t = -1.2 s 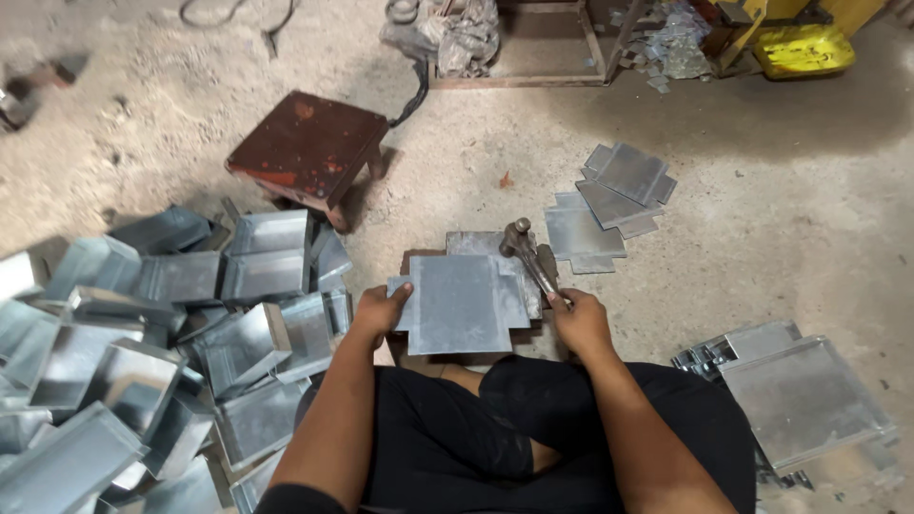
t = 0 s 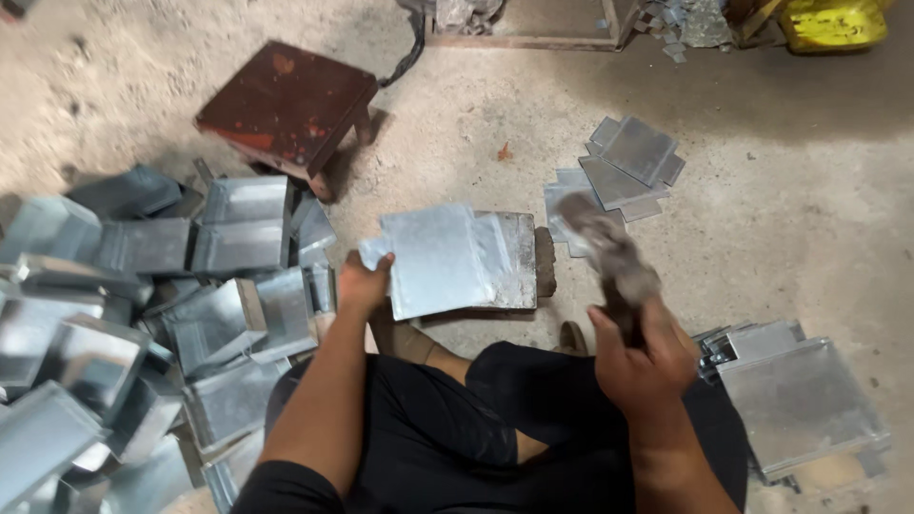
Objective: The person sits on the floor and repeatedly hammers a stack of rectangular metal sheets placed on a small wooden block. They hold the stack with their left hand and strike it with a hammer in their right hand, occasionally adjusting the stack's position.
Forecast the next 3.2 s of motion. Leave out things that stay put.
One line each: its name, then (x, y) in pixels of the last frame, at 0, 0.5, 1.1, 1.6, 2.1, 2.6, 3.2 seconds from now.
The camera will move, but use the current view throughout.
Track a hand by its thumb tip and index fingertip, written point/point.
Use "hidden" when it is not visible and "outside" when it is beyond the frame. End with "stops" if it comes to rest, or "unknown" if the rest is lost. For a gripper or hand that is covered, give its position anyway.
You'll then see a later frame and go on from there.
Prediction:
ball-peen hammer: (613, 266) (521, 267) (582, 239) (553, 208) (508, 239) (521, 271) (511, 275)
flat notched metal sheet: (436, 258) (436, 251) (443, 260) (445, 261) (440, 268) (409, 230) (665, 154)
left hand: (394, 256)/(365, 257) (387, 247)/(364, 245) (392, 251)/(372, 246) (398, 255)/(377, 247) (390, 263)/(373, 258) (329, 234)/(336, 223) (484, 259)/(482, 258)
right hand: (604, 307)/(628, 282) (521, 301)/(526, 281) (557, 290)/(567, 266) (540, 264)/(552, 239) (514, 276)/(522, 257) (520, 283)/(520, 288) (512, 293)/(527, 275)

